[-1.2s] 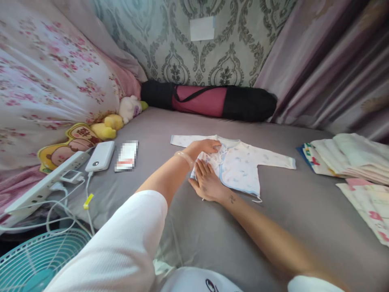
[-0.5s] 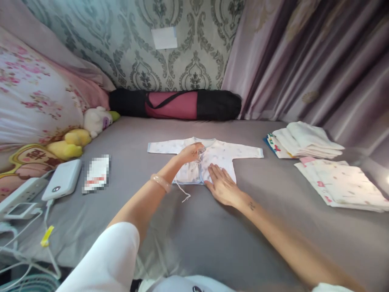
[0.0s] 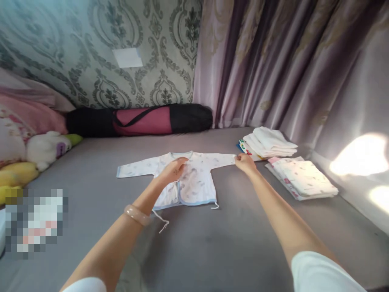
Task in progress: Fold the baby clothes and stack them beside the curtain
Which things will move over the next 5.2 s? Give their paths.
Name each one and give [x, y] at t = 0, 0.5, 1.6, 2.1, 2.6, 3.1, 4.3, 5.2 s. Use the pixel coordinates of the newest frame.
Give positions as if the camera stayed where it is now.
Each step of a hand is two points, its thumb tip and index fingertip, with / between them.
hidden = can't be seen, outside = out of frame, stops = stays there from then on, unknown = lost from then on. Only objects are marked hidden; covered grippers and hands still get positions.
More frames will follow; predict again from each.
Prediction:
left hand: [182, 165]/[189, 160] [199, 149]/[204, 152] [174, 155]/[174, 152] [174, 157]/[172, 155] [150, 164]/[149, 159] [134, 166]/[135, 163] [120, 165]/[122, 166] [168, 146]/[167, 151]
right hand: [236, 157]/[236, 159] [227, 152]/[226, 152] [200, 161]/[200, 153] [199, 160]/[201, 151] [186, 161]/[189, 152] [169, 165]/[173, 155] [151, 168]/[157, 159] [190, 149]/[182, 154]

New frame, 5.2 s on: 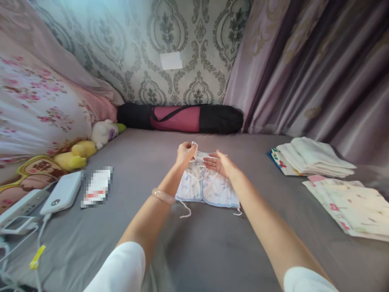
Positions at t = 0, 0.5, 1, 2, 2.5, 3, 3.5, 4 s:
left hand: [196, 144]/[195, 149] [200, 154]/[205, 152] [188, 165]/[193, 153] [177, 165]/[176, 160] [177, 165]/[177, 159] [178, 166]/[178, 159] [198, 199]/[199, 182] [185, 199]/[196, 186]
right hand: [217, 151]/[208, 155] [211, 154]/[209, 157] [218, 160]/[218, 161] [199, 165]/[203, 156] [188, 163]/[191, 155] [200, 162]/[201, 153] [207, 198]/[203, 181] [215, 202]/[207, 188]

